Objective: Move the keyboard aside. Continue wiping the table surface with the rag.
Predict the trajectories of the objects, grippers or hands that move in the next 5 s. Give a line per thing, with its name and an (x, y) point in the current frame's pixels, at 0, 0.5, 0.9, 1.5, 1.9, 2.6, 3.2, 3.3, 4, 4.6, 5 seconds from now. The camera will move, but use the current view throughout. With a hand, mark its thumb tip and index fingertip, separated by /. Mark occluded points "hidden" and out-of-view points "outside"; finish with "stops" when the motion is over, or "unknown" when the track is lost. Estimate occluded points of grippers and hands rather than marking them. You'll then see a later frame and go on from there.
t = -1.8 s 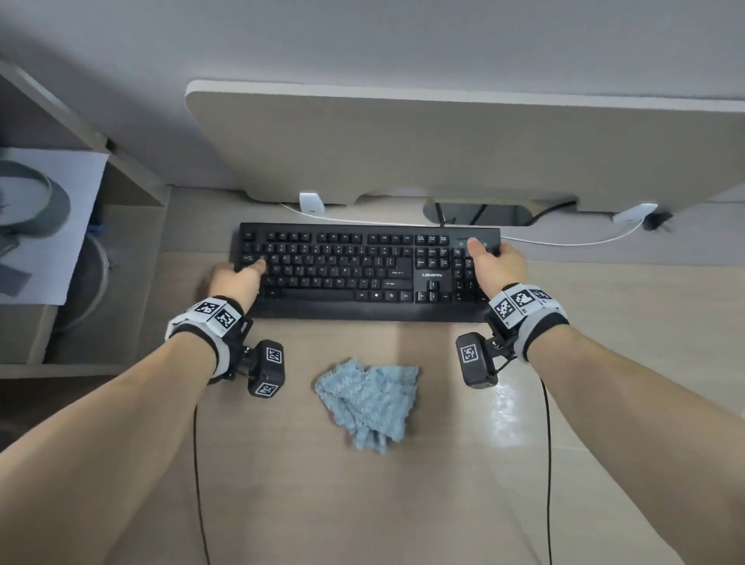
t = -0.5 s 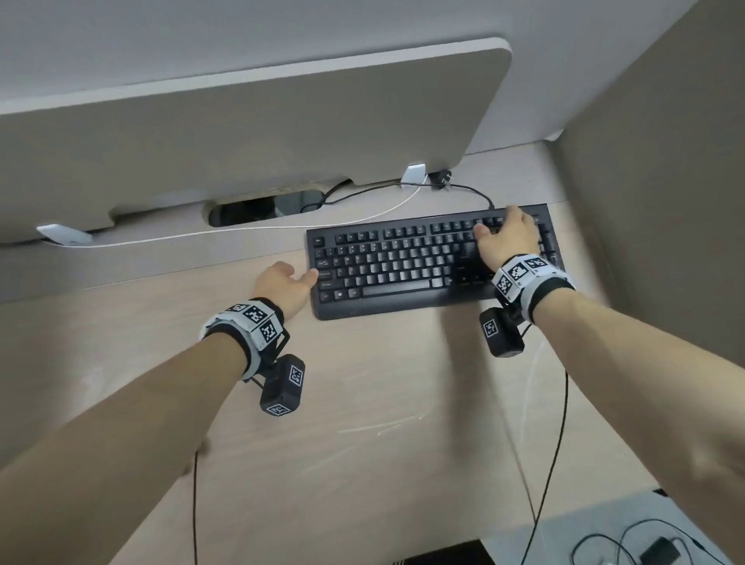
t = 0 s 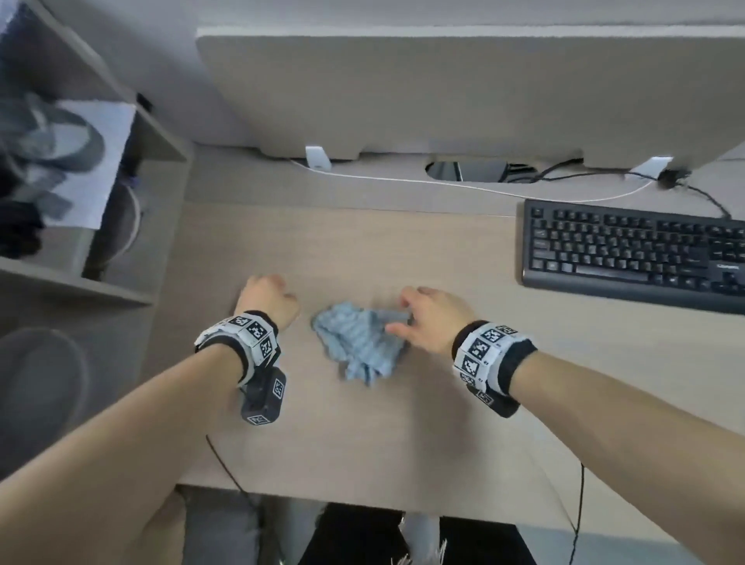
light blue rag: (361, 339) (357, 329) (390, 280) (453, 218) (352, 223) (233, 186) (240, 207) (231, 260) (242, 288) (283, 263) (319, 259)
left hand: (286, 296)/(284, 296) (232, 319)/(235, 292) (232, 306)/(235, 290) (212, 274)/(214, 271) (209, 268)/(208, 249) (184, 283)/(175, 264) (171, 291)/(173, 283) (174, 289)/(172, 282) (144, 335)/(151, 327) (151, 332)/(159, 323) (175, 303)/(182, 288)
right hand: (389, 325)/(403, 305) (344, 336)/(344, 314) (365, 285)/(377, 267) (424, 242)/(442, 205) (334, 253)/(335, 216) (229, 218)/(208, 183) (230, 240)/(210, 203) (227, 293)/(190, 258) (249, 315)/(210, 293) (287, 298)/(262, 264) (295, 290)/(303, 249)

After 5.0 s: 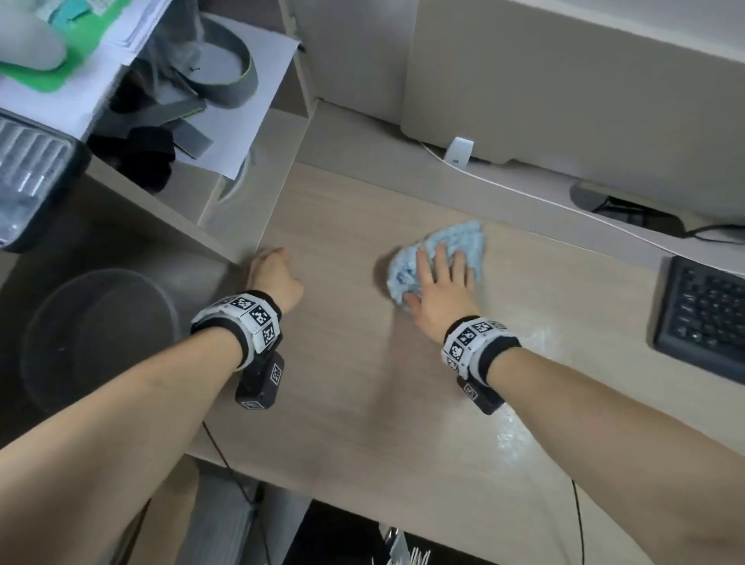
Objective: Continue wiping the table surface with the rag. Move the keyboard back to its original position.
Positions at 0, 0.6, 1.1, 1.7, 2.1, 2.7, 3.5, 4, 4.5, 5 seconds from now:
black keyboard: (717, 320) (717, 320) (717, 320) (717, 320) (717, 320) outside outside (522, 256) (418, 230) (412, 220)
light blue rag: (434, 263) (553, 269) (514, 248) (471, 285) (604, 408) (604, 434) stops
left hand: (283, 278)/(286, 261) (317, 245)/(316, 225) (308, 233)/(309, 206) (313, 235)/(313, 206) (455, 278)/(459, 252) (687, 297)/(639, 289) (692, 258)/(637, 268) (437, 194)/(394, 209) (332, 159)/(311, 187) (361, 178)/(331, 164)
right hand: (407, 293)/(425, 250) (510, 265)/(561, 240) (482, 257)/(515, 219) (452, 310)/(463, 266) (584, 409)/(621, 392) outside outside (679, 254)/(702, 283) (548, 217)/(577, 247) (541, 241)/(561, 249)

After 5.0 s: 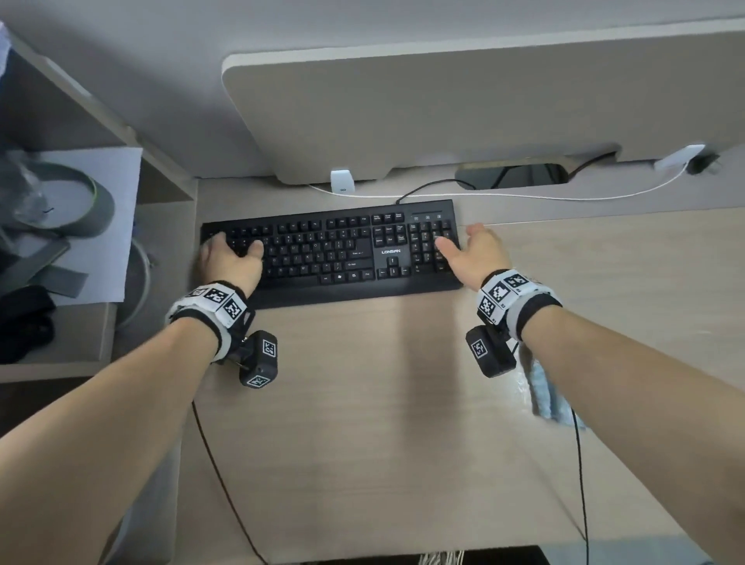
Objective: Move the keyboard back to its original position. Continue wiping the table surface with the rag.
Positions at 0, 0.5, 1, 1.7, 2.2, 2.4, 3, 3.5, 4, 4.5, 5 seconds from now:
black keyboard: (332, 254) (303, 254) stops
light blue rag: (554, 390) (567, 382) (596, 323) (633, 232) (633, 240) (680, 245) (723, 315) outside (738, 221) (724, 209) (739, 235)
left hand: (257, 243)/(227, 239) (491, 311)/(480, 296) (518, 302)/(503, 286) (511, 287)/(498, 286) (502, 286)/(497, 275) (512, 277)/(508, 260) (551, 285)/(549, 258) (586, 262)/(569, 239) (613, 252)/(591, 237) stops
right hand: (440, 239)/(464, 236) (547, 344)/(566, 341) (626, 333)/(621, 307) (614, 260)/(627, 230) (624, 271)/(632, 247) (656, 267)/(673, 246) (694, 330)/(733, 307) outside (735, 241)/outside (729, 232)/(734, 202) (738, 255)/outside

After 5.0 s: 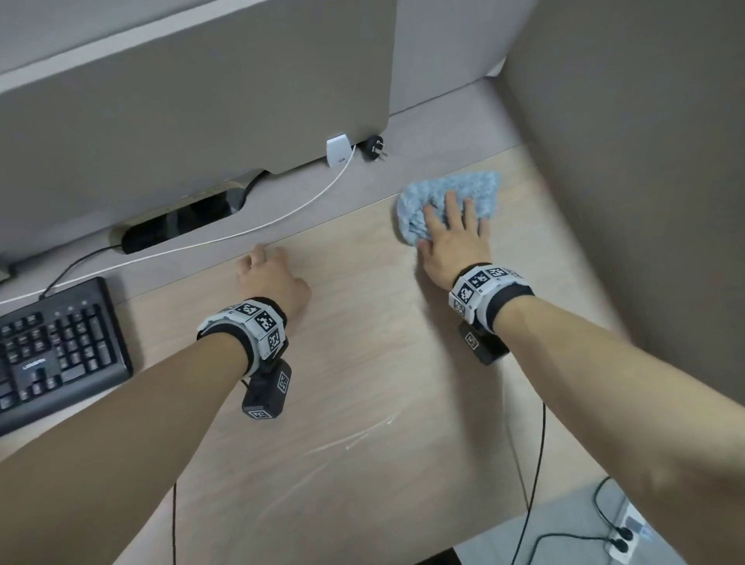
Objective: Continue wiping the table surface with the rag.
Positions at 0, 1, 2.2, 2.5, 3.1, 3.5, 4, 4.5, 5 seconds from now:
light blue rag: (446, 205) (512, 323) (520, 312) (501, 377) (516, 354) (434, 362) (371, 396) (456, 304) (462, 288)
left hand: (294, 281)/(283, 265) (280, 302)/(273, 271) (290, 335)/(299, 304) (290, 340)/(298, 304) (288, 340)/(298, 303) (287, 339)/(300, 299) (278, 342)/(284, 306) (247, 341)/(259, 311) (246, 340)/(259, 313)
right hand: (423, 239)/(431, 203) (475, 340)/(496, 310) (487, 330)/(506, 296) (471, 402)/(490, 366) (488, 379)/(508, 345) (419, 405)/(428, 360) (353, 446)/(361, 397) (418, 325)/(443, 290) (429, 312)/(454, 277)

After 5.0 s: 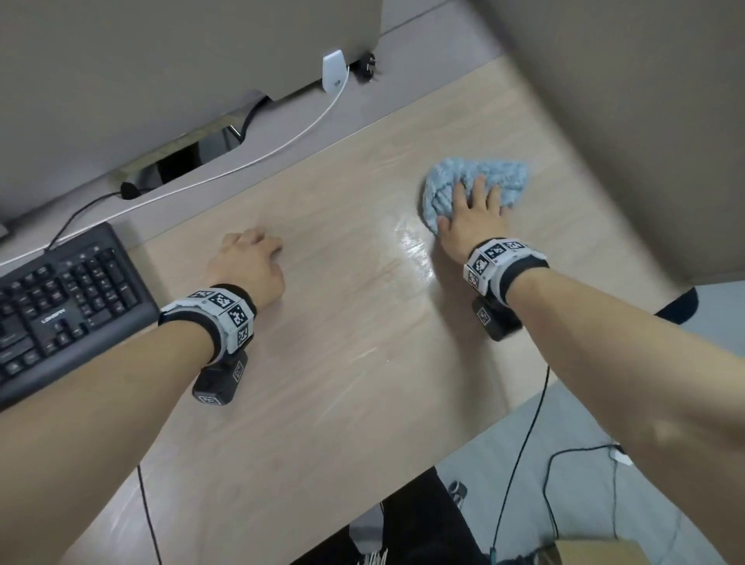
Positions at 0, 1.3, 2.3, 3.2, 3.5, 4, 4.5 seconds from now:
light blue rag: (470, 191) (350, 366) (374, 396) (362, 457) (204, 553) (291, 466) (306, 485)
left hand: (272, 264)/(279, 240) (249, 350)/(241, 307) (232, 355)/(233, 311) (225, 395)/(227, 361) (164, 426)/(171, 392) (143, 458)/(142, 414) (146, 436)/(146, 406)
right hand: (442, 219)/(461, 185) (339, 396)/(338, 362) (368, 418)/(376, 382) (341, 477)/(354, 440) outside/(190, 547) (278, 486)/(281, 443) (294, 517)/(295, 476)

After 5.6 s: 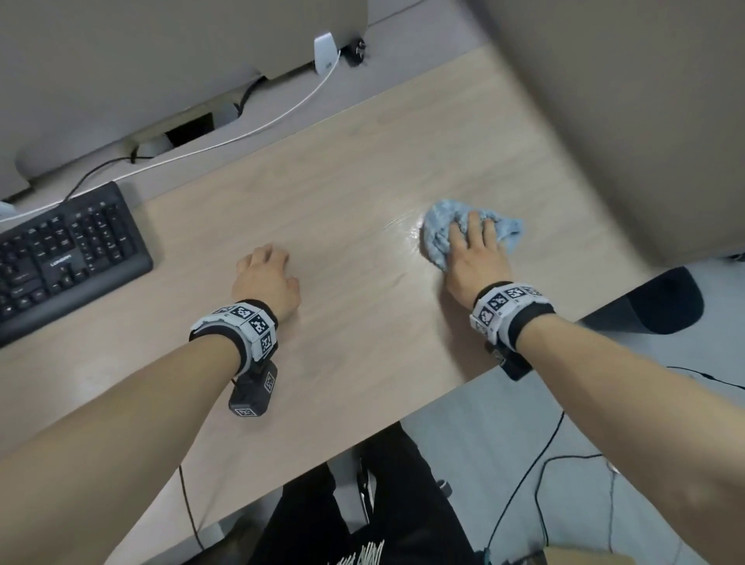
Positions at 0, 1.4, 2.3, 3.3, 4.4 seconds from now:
light blue rag: (466, 233) (548, 219) (524, 162) (624, 253) (600, 231)
left hand: (291, 278)/(284, 258) (394, 212)/(391, 191) (397, 201)/(393, 195) (430, 211)/(430, 192) (426, 209)/(432, 188)
right hand: (452, 264)/(458, 222) (519, 238)/(541, 207) (503, 183)/(514, 154) (596, 260)/(615, 247) (571, 243)/(596, 219)

